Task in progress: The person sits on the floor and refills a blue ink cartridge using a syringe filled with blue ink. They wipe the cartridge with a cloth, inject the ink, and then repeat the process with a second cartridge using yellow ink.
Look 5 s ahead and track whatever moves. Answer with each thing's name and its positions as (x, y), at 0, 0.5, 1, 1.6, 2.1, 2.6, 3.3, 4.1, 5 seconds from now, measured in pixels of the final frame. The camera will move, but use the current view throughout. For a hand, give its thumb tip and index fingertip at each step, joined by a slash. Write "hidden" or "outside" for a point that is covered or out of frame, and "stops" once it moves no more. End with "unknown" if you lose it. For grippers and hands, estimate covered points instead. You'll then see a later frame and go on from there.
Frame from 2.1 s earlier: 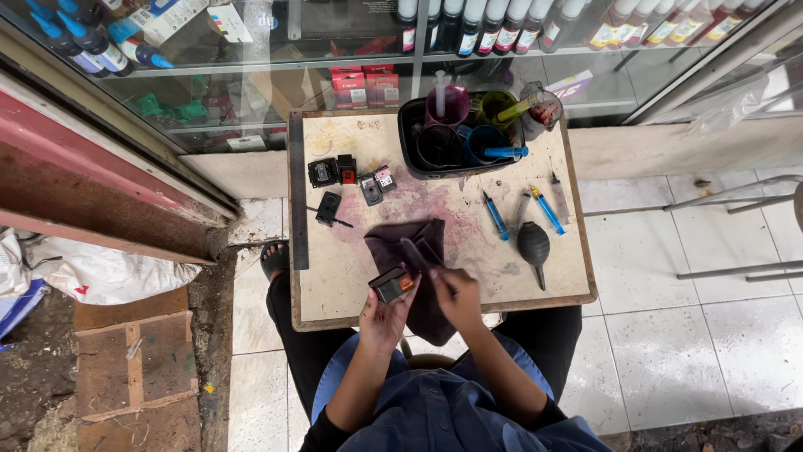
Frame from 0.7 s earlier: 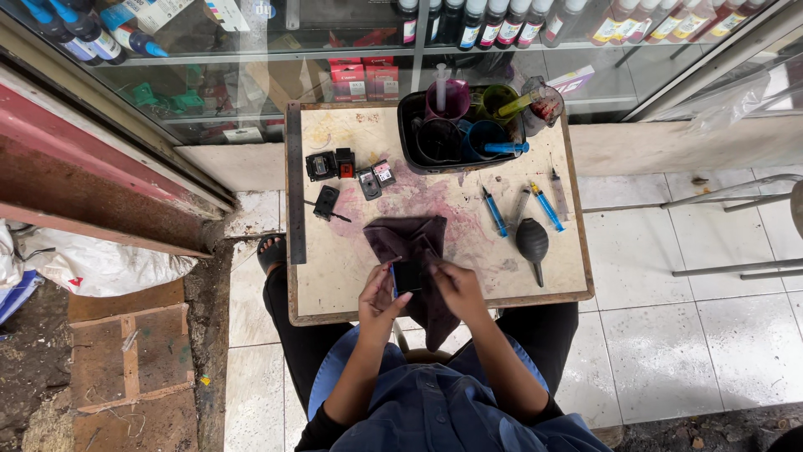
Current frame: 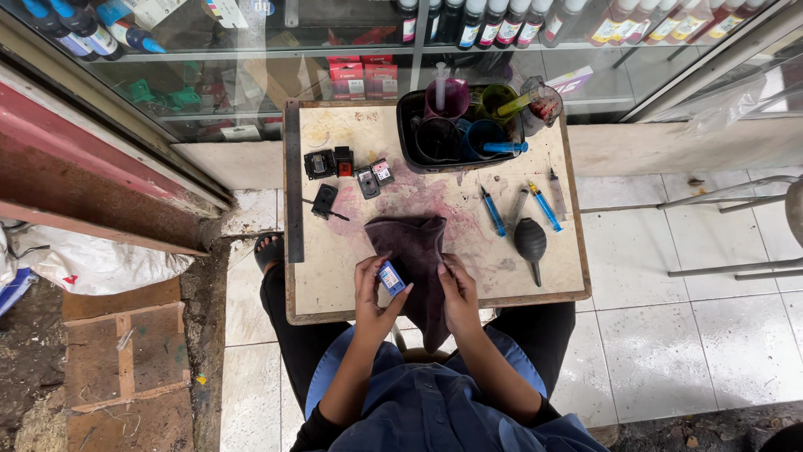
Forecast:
black ink cartridge with blue top: (390, 277) (396, 278) (388, 278) (389, 282) (391, 282) (389, 275) (390, 279) (388, 277) (370, 268)
left hand: (409, 288)/(386, 257) (415, 291)/(395, 264) (400, 287)/(383, 265) (396, 288)/(392, 264) (397, 287)/(391, 266) (396, 287)/(395, 265) (398, 288)/(394, 268) (409, 290)/(386, 261) (371, 261)/(364, 262)
right hand: (441, 264)/(431, 259) (461, 257)/(455, 251) (437, 259)/(449, 261) (405, 286)/(391, 287) (409, 286)/(396, 286) (405, 292)/(393, 293) (409, 291)/(396, 291) (418, 278)/(408, 280) (391, 278)/(384, 280)

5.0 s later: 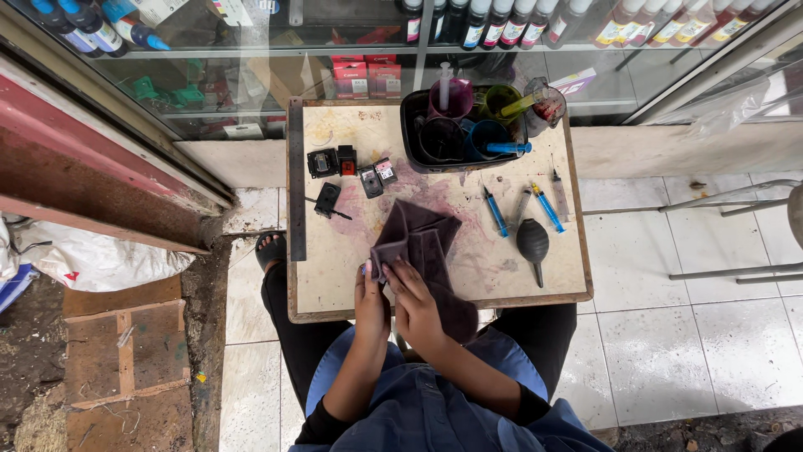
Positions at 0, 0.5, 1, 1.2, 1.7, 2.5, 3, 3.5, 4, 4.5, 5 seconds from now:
black ink cartridge with blue top: (370, 269) (345, 267) (344, 267) (345, 270) (347, 278) (384, 279) (390, 281) stops
dark purple cloth: (420, 260) (398, 258) stops
blue syringe with dark ink: (496, 213) (496, 213) (496, 213) (492, 204) (492, 230) (445, 150) stops
blue syringe with blue ink: (508, 148) (508, 148) (508, 148) (508, 148) (508, 148) (508, 148) (508, 132) (500, 136) (503, 129) (503, 128) (497, 133)
left hand: (372, 261)/(364, 262) (352, 269)/(338, 261) (353, 278)/(328, 266) (354, 279)/(330, 266) (361, 285)/(333, 272) (400, 287)/(379, 267) (413, 293)/(386, 269) stops
right hand: (392, 279)/(385, 280) (396, 260)/(389, 242) (493, 237)/(497, 217) (494, 241)/(492, 225) (488, 235)/(489, 228) (519, 138)/(546, 120) (508, 132)/(519, 123) (508, 123)/(523, 124) (507, 117)/(528, 122) (507, 113)/(524, 121) (500, 122)/(518, 119)

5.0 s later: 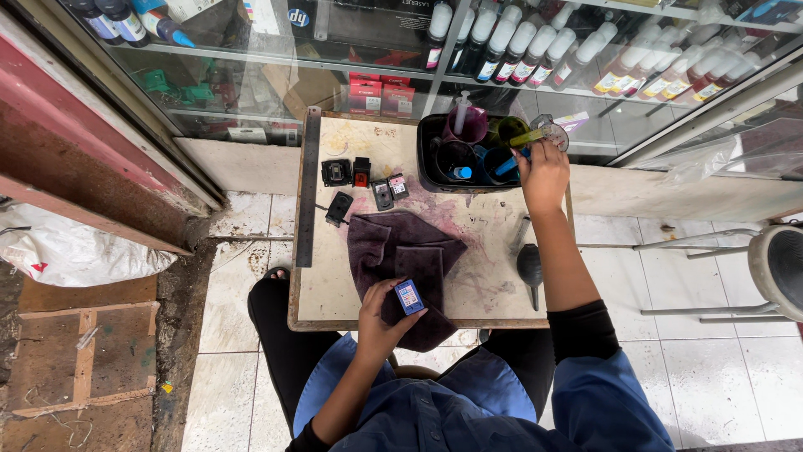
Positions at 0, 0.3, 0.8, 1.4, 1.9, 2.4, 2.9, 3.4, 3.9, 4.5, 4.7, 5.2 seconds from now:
black ink cartridge with blue top: (405, 299) (413, 291) (424, 278) (422, 278) (425, 271) (440, 271) (455, 271) (455, 271) (455, 271) (445, 280) (438, 282) (411, 273)
blue syringe with blue ink: (512, 162) (515, 158) (511, 158) (521, 155) (516, 157) (519, 159) (527, 154) (526, 150) (536, 154) (538, 179) (539, 177) (522, 192)
left hand: (423, 312)/(402, 285) (430, 306)/(410, 278) (435, 294)/(419, 264) (433, 294)/(419, 267) (434, 288)/(421, 261) (481, 245)/(484, 209) (530, 160)/(521, 158) (531, 162)/(526, 156) (531, 169)/(534, 121) (451, 294)/(451, 263) (446, 296)/(440, 265) (414, 281)/(402, 261)
right hand: (514, 153)/(531, 151) (519, 146)/(535, 144) (509, 152)/(518, 147) (519, 147)/(528, 145) (514, 150)/(525, 145) (519, 147)/(533, 147) (529, 147)/(539, 149) (522, 149)/(538, 149) (538, 146)/(550, 147) (544, 180)/(546, 176) (542, 180)/(546, 178) (520, 198)/(533, 186)

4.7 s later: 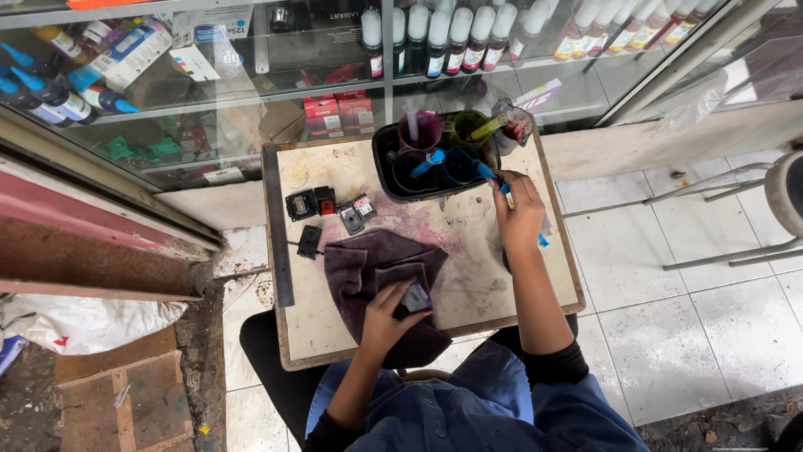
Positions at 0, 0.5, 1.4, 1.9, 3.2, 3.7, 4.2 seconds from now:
black ink cartridge with blue top: (413, 300) (384, 296) (380, 312) (371, 297) (388, 301) (383, 310) (378, 315)
blue syringe with blue ink: (491, 176) (481, 191) (512, 191) (514, 192) (487, 233) (497, 302) (493, 333)
left hand: (426, 311)/(414, 281) (391, 303)/(376, 284) (396, 332)/(371, 294) (353, 309)/(357, 284) (390, 317)/(373, 301) (384, 325)/(364, 317) (381, 323)/(371, 306)
right hand: (494, 178)/(498, 176) (480, 197)/(491, 183) (527, 183)/(517, 184) (531, 186)/(522, 186) (510, 246)/(505, 239) (540, 321)/(512, 305) (557, 352)/(519, 341)

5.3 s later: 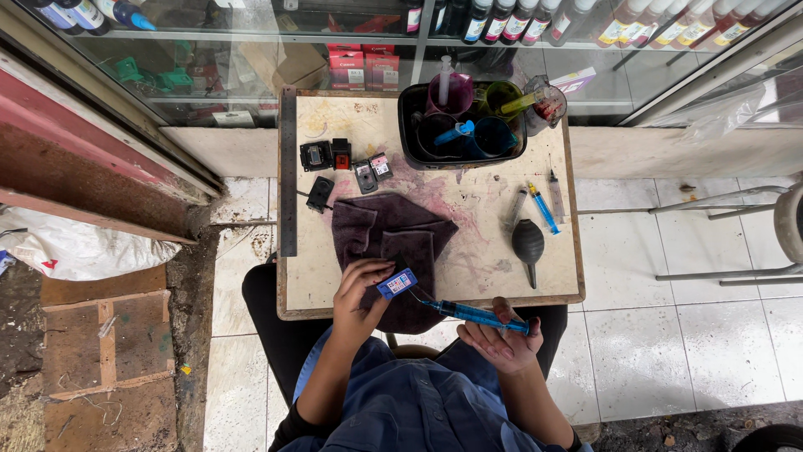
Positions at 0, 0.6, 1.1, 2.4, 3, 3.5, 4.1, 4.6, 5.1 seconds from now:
black ink cartridge with blue top: (395, 284) (398, 287) (396, 287) (397, 289) (397, 289) (400, 255) stops
blue syringe with blue ink: (479, 316) (474, 315) (472, 313) (470, 315) (471, 316) (590, 159) (540, 127) (538, 129) (525, 132)
left hand: (391, 286)/(392, 272) (393, 288)/(395, 278) (390, 288)/(394, 278) (392, 294)/(391, 285) (392, 294)/(390, 283) (401, 263)/(394, 247) (398, 265)/(394, 250) (404, 266)/(398, 251) (472, 176)/(476, 152)
right hand: (544, 327)/(508, 324) (539, 327)/(502, 322) (535, 323)/(501, 319) (521, 321)/(499, 325) (520, 318)/(495, 327) (624, 170)/(614, 166) (570, 121)/(562, 126) (567, 119)/(562, 127) (546, 117)/(541, 133)

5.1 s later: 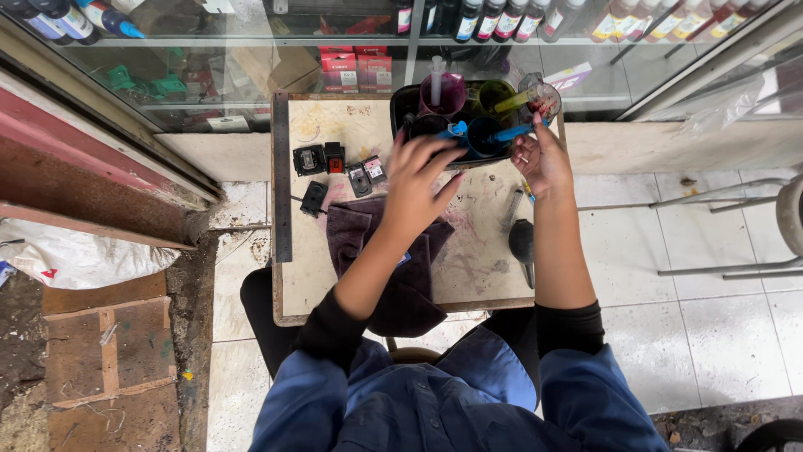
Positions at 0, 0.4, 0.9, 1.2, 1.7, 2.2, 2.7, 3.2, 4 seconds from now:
blue syringe with blue ink: (516, 131) (496, 136) (497, 130) (499, 132) (502, 134) (495, 135) (504, 134) (494, 163) (495, 183)
left hand: (462, 177)/(464, 153) (496, 144)/(491, 133) (499, 142)/(488, 139) (499, 141)/(490, 136) (496, 147)/(491, 138) (492, 145)/(490, 134) (413, 240)/(390, 209) (393, 291)/(370, 255) (401, 289)/(387, 268)
right hand: (537, 114)/(532, 131) (491, 127)/(506, 136) (491, 128)/(503, 133) (499, 125)/(511, 142) (502, 123)/(513, 145) (493, 131)/(503, 139) (511, 128)/(522, 131) (500, 167)/(499, 156) (491, 193)/(496, 178)

